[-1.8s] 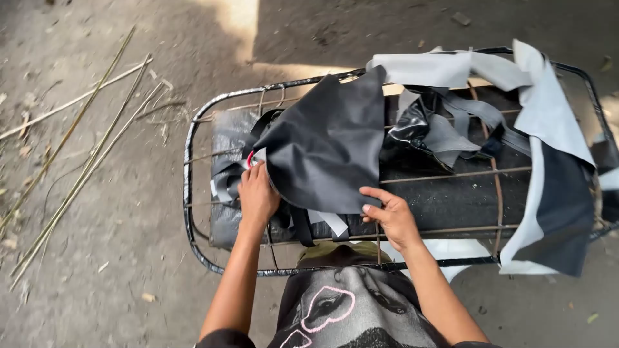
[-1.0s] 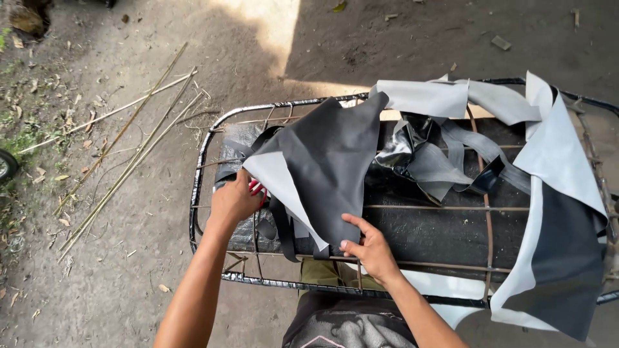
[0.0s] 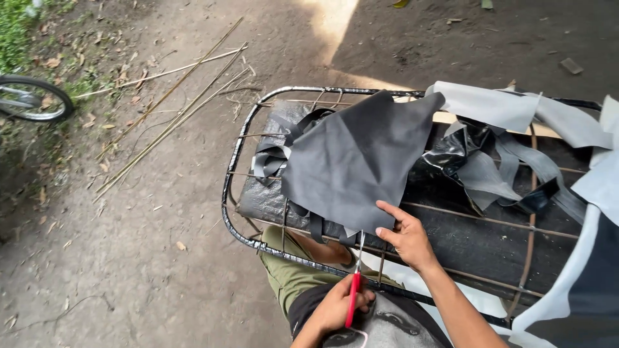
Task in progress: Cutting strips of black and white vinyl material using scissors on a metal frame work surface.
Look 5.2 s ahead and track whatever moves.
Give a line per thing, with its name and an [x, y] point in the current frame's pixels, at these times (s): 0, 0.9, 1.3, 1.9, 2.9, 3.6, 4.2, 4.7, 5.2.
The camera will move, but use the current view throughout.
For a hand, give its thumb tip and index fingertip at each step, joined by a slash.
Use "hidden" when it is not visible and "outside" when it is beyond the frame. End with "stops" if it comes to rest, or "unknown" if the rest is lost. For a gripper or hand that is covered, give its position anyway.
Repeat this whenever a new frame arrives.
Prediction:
red-handled scissors: [357, 276] [365, 255] [368, 251] [368, 250] [370, 247] [378, 241] [380, 248] stops
large dark vinyl sheet: [356, 162] [349, 162] [350, 163] [348, 167] [348, 171] [349, 175] [351, 180] [348, 185] [346, 186]
left hand: [366, 295]/[371, 280] [369, 283]/[376, 256] [364, 273]/[373, 266] [365, 274]/[372, 263] [367, 271]/[374, 266] [374, 265]/[386, 256] [374, 272]/[385, 264] [377, 271]/[384, 259] [370, 272]/[379, 264]
right hand: [377, 231]/[378, 204] [373, 231]/[378, 194] [376, 238]/[389, 186] [380, 226]/[387, 186] [382, 228]/[389, 185] [389, 219]/[401, 177] [392, 220]/[396, 187] [388, 236]/[401, 185] [384, 239]/[398, 191]

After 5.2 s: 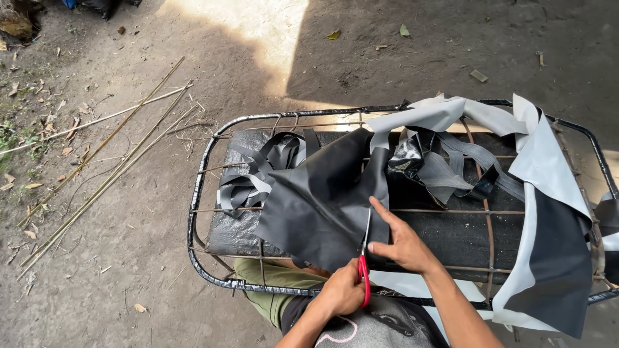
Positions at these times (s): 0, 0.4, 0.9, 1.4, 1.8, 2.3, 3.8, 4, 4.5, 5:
red-handled scissors: [364, 258] [368, 263] [368, 265] [371, 259] [368, 257] [368, 254] [360, 238] [355, 241] [356, 254] [358, 237]
large dark vinyl sheet: [322, 203] [323, 202] [323, 205] [320, 206] [316, 207] [316, 205] [305, 210] stops
small black and white vinyl piece: [421, 117] [424, 117] [423, 119] [422, 120] [418, 123] [413, 124] [380, 139] [367, 156] [358, 145] [365, 151]
black vinyl strip: hidden hidden hidden hidden hidden hidden [380, 224] [384, 228] [369, 250] [373, 207]
left hand: [361, 285]/[367, 275] [368, 288]/[374, 279] [369, 291]/[375, 283] [374, 282]/[375, 276] [370, 281]/[373, 280] [370, 278]/[371, 276] [373, 257]/[376, 247] [369, 263]/[369, 246] [370, 278]/[371, 259] [368, 265]/[368, 230]
right hand: [368, 248]/[371, 200] [379, 224]/[373, 203] [375, 250]/[375, 200] [376, 232]/[375, 194] [374, 242]/[372, 198] [370, 227]/[373, 196] [379, 249]/[383, 209] [394, 236]/[393, 215] [369, 247]/[359, 233] [363, 222]/[369, 201]

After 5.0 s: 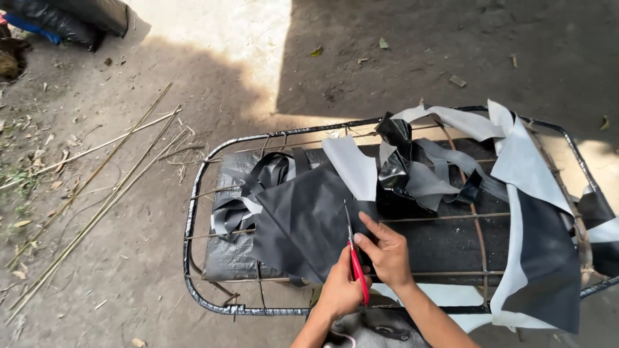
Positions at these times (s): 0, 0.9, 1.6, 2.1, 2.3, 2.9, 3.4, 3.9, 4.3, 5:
red-handled scissors: [353, 251] [330, 244] [319, 234] [347, 268] [359, 286] [353, 274] [346, 273] [347, 271] [343, 264] [291, 253]
small black and white vinyl piece: [353, 166] [344, 167] [315, 191] [315, 191] [314, 194] [311, 200] [311, 202] [308, 205] [301, 207] [301, 207]
black vinyl strip: [366, 220] [353, 232] [357, 250] [382, 259] [407, 247] [379, 237] [367, 236] [362, 242] [378, 247] [323, 268]
left hand: [365, 279]/[362, 244] [343, 262]/[345, 248] [344, 257]/[337, 237] [348, 286]/[357, 263] [344, 315]/[363, 288] [341, 301]/[355, 281] [338, 297]/[343, 284] [340, 299]/[346, 288] [337, 293]/[347, 280] [305, 281]/[303, 262]
right hand: [357, 236]/[361, 215] [353, 250]/[369, 218] [371, 293]/[388, 270] [383, 259]/[411, 229] [398, 257]/[426, 215] [368, 252]/[385, 204] [357, 251]/[374, 204] [351, 259]/[366, 207] [365, 262]/[385, 213] [341, 267]/[340, 234]

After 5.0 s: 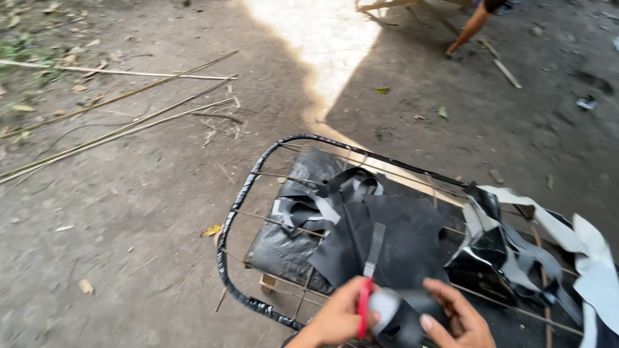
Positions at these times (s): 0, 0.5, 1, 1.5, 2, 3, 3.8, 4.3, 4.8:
red-handled scissors: [368, 280] [278, 233] [291, 237] [292, 242] [292, 244] [318, 252] [321, 252] [311, 247] [293, 260]
small black and white vinyl piece: [406, 237] [406, 237] [428, 241] [596, 322] [538, 296] [535, 332] [514, 325] stops
black vinyl strip: [399, 311] [293, 226] [303, 216] stops
long gray vinyl strip: [537, 261] [537, 261] [537, 261] [537, 261] [537, 261] [537, 261] [527, 247] [548, 230] [504, 169]
left hand: [379, 318]/[379, 296] [305, 246]/[291, 227] [316, 258]/[305, 242] [312, 251]/[303, 241] [314, 261]/[304, 251] [337, 269]/[329, 257] [338, 266]/[332, 256] [327, 258]/[321, 249] [319, 260]/[307, 243]
right hand: [422, 319]/[427, 283] [402, 303]/[429, 276] [457, 299]/[448, 296] [567, 331]/[556, 336] [507, 288]/[533, 275] [497, 341]/[480, 317] [514, 244]/[542, 239] [564, 252]/[571, 243] [474, 205]/[481, 185]

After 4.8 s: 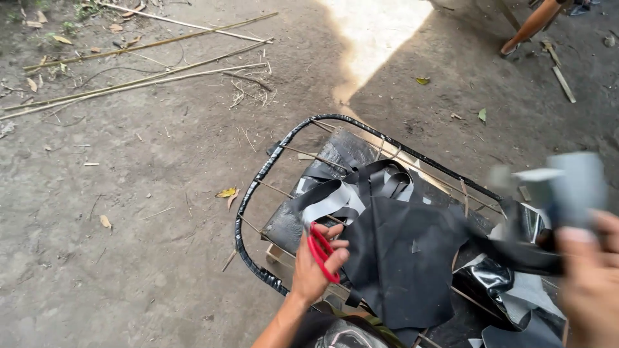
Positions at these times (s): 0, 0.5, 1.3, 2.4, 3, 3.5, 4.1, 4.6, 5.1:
red-handled scissors: [317, 244] [300, 259] [358, 196] [330, 245] [372, 298] [376, 332] [351, 347] outside outside
large dark vinyl sheet: [406, 259] [406, 259] [406, 259] [408, 259] [418, 246] stops
long gray vinyl strip: [566, 193] [326, 242] [306, 196] stops
left hand: [345, 250]/[333, 229] [325, 263]/[314, 254] [354, 212]/[347, 200] [340, 258]/[329, 246] [373, 322]/[364, 309] outside/[382, 338] outside outside outside
right hand: [526, 227]/[539, 206] [341, 269]/[315, 243] [416, 262]/[450, 249] [461, 304]/[467, 303] [417, 322]/[433, 318] [422, 330]/[454, 311] [401, 336]/[411, 316] [399, 340]/[413, 314] [402, 343]/[427, 308]

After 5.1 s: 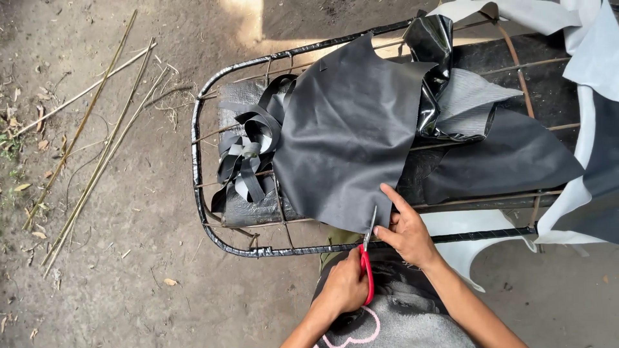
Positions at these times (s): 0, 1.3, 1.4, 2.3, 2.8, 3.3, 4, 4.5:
red-handled scissors: [365, 251] [351, 228] [348, 227] [357, 225] [361, 220] [363, 222] [365, 225] [367, 217]
large dark vinyl sheet: [348, 135] [339, 134] [339, 134] [338, 143] [337, 145] [340, 149] [343, 155] [341, 154]
left hand: [366, 272]/[362, 266] [345, 245]/[344, 250] [344, 247]/[339, 251] [356, 243]/[354, 241] [357, 238]/[358, 238] [360, 238]/[356, 241] [366, 241]/[368, 240] [364, 234]/[362, 235]
right hand: [376, 230]/[383, 186] [362, 211]/[377, 161] [361, 204]/[377, 162] [371, 202]/[381, 162] [375, 202]/[393, 157] [378, 193]/[394, 156] [381, 197]/[396, 161] [379, 200]/[400, 157]

